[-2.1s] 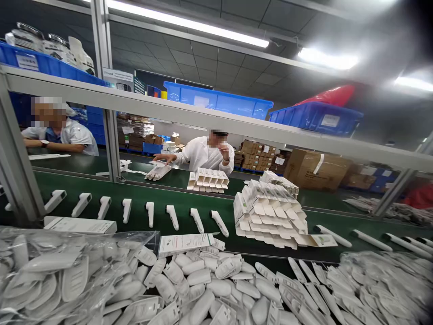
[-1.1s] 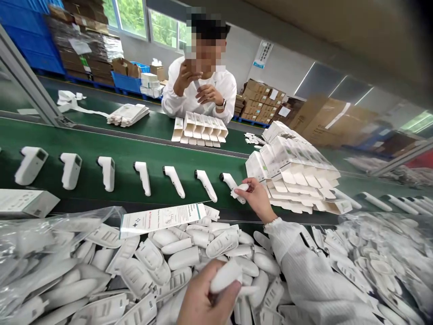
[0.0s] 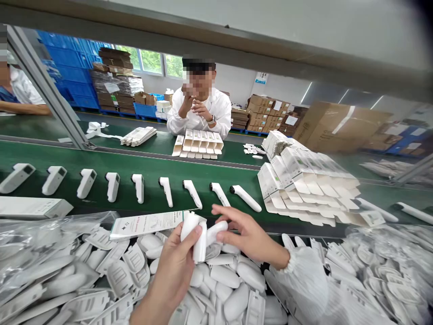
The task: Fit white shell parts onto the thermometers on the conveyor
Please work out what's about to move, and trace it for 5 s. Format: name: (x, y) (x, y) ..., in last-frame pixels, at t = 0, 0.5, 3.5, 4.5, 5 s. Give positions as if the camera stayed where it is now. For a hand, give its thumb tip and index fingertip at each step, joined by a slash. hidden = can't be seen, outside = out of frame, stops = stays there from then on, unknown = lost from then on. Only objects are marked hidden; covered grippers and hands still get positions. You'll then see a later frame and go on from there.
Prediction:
white plastic shell cover: hidden hidden hidden (245, 217) (257, 214)
right hand: (221, 228)/(214, 207) (197, 276)/(203, 262) (293, 195)/(287, 186) (269, 210)/(268, 198) (264, 212)/(261, 206)

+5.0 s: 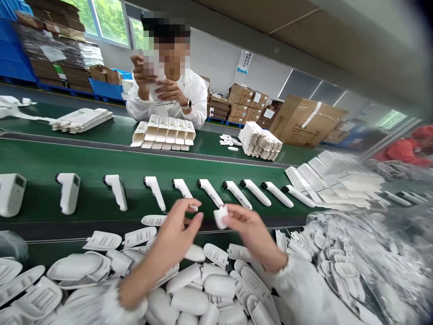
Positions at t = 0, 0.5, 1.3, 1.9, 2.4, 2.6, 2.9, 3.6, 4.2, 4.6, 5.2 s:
white plastic shell cover: (221, 217) (251, 195) hidden hidden hidden hidden hidden hidden hidden hidden hidden
white plastic shell cover: hidden hidden (223, 246) (234, 200) hidden hidden hidden hidden hidden hidden hidden
white plastic shell cover: hidden hidden hidden hidden (210, 219) (209, 223) (208, 213) (233, 216) (229, 208) (239, 198) (272, 198)
white plastic shell cover: hidden hidden hidden hidden hidden hidden (177, 241) (186, 232) (192, 228) (204, 227) (237, 208)
right hand: (227, 215)/(226, 206) (249, 199)/(247, 189) (243, 196)/(240, 189) (234, 200)/(230, 192) (223, 211)/(219, 194) (214, 215)/(206, 210) (212, 212)/(213, 209) (242, 211)/(240, 214) (229, 212)/(226, 209) (244, 202)/(238, 198) (274, 197)/(267, 190)

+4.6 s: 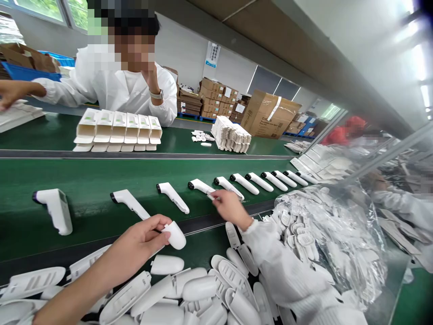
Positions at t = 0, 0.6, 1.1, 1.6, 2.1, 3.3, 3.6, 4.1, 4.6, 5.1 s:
white plastic shell cover: (214, 196) (245, 191) hidden hidden hidden hidden hidden hidden hidden hidden
white plastic shell cover: (175, 235) (210, 207) (229, 202) (239, 187) hidden hidden hidden hidden hidden hidden
white plastic shell cover: hidden hidden hidden hidden (236, 199) (216, 203) (230, 196) (232, 193) (243, 192) (243, 192)
white plastic shell cover: hidden hidden hidden hidden hidden hidden hidden (160, 238) (177, 224) (219, 194)
left hand: (175, 231)/(174, 230) (210, 206)/(208, 204) (226, 202)/(227, 200) (218, 234)/(231, 236) (230, 205)/(231, 203) (209, 210)/(209, 214) (145, 258)/(166, 236) (157, 242)/(166, 241) (180, 211)/(178, 211) (188, 257)/(199, 251)
right hand: (219, 199)/(213, 196) (247, 190)/(240, 184) (244, 190)/(241, 181) (240, 190)/(235, 182) (239, 195)/(231, 188) (220, 205)/(220, 201) (232, 199)/(227, 192) (235, 195)/(231, 187) (191, 222)/(189, 213) (224, 198)/(219, 189)

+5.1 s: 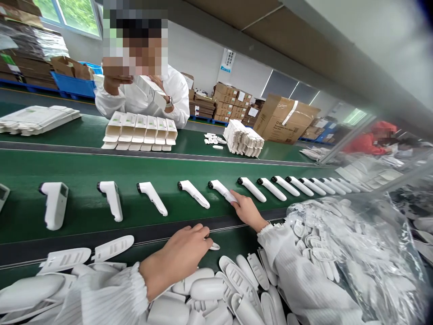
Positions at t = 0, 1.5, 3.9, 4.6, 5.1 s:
white plastic shell cover: hidden (192, 259) (226, 244) (249, 224) (264, 210)
white plastic shell cover: hidden hidden (286, 193) (296, 185) (295, 181)
left hand: (198, 255)/(208, 252) (185, 258)/(190, 266) (225, 241)/(231, 234) unknown
right hand: (234, 201)/(229, 191) (236, 190)/(228, 180) (281, 193)/(282, 190) (295, 186)/(291, 179) (291, 178)/(291, 177)

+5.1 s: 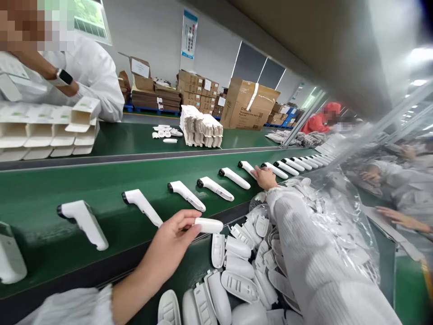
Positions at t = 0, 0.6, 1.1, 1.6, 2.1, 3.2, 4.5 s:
white plastic shell cover: (208, 226) (228, 211) (248, 185) hidden hidden hidden hidden
white plastic shell cover: (254, 172) (264, 171) (264, 171) (264, 171) (264, 171) hidden hidden
white plastic shell cover: hidden hidden (222, 246) (215, 220) (246, 185) hidden hidden
left hand: (200, 222)/(201, 216) (218, 206)/(217, 200) (204, 282)/(232, 257) (216, 216)/(220, 222) (245, 221)/(245, 207) (222, 208)/(233, 201) (228, 257)/(233, 249)
right hand: (252, 169)/(253, 167) (227, 212)/(218, 200) (245, 185)/(239, 178) (243, 184)/(240, 178) (243, 183)/(244, 177) (237, 191)/(233, 189) (232, 191)/(229, 184)

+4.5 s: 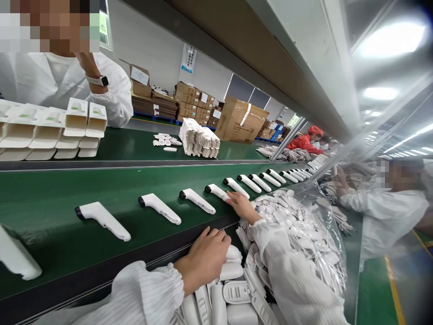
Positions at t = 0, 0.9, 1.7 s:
left hand: (224, 259)/(228, 252) (231, 262)/(232, 257) (215, 249)/(219, 250)
right hand: (228, 199)/(225, 193) (221, 204)/(216, 193) (226, 250)/(220, 248)

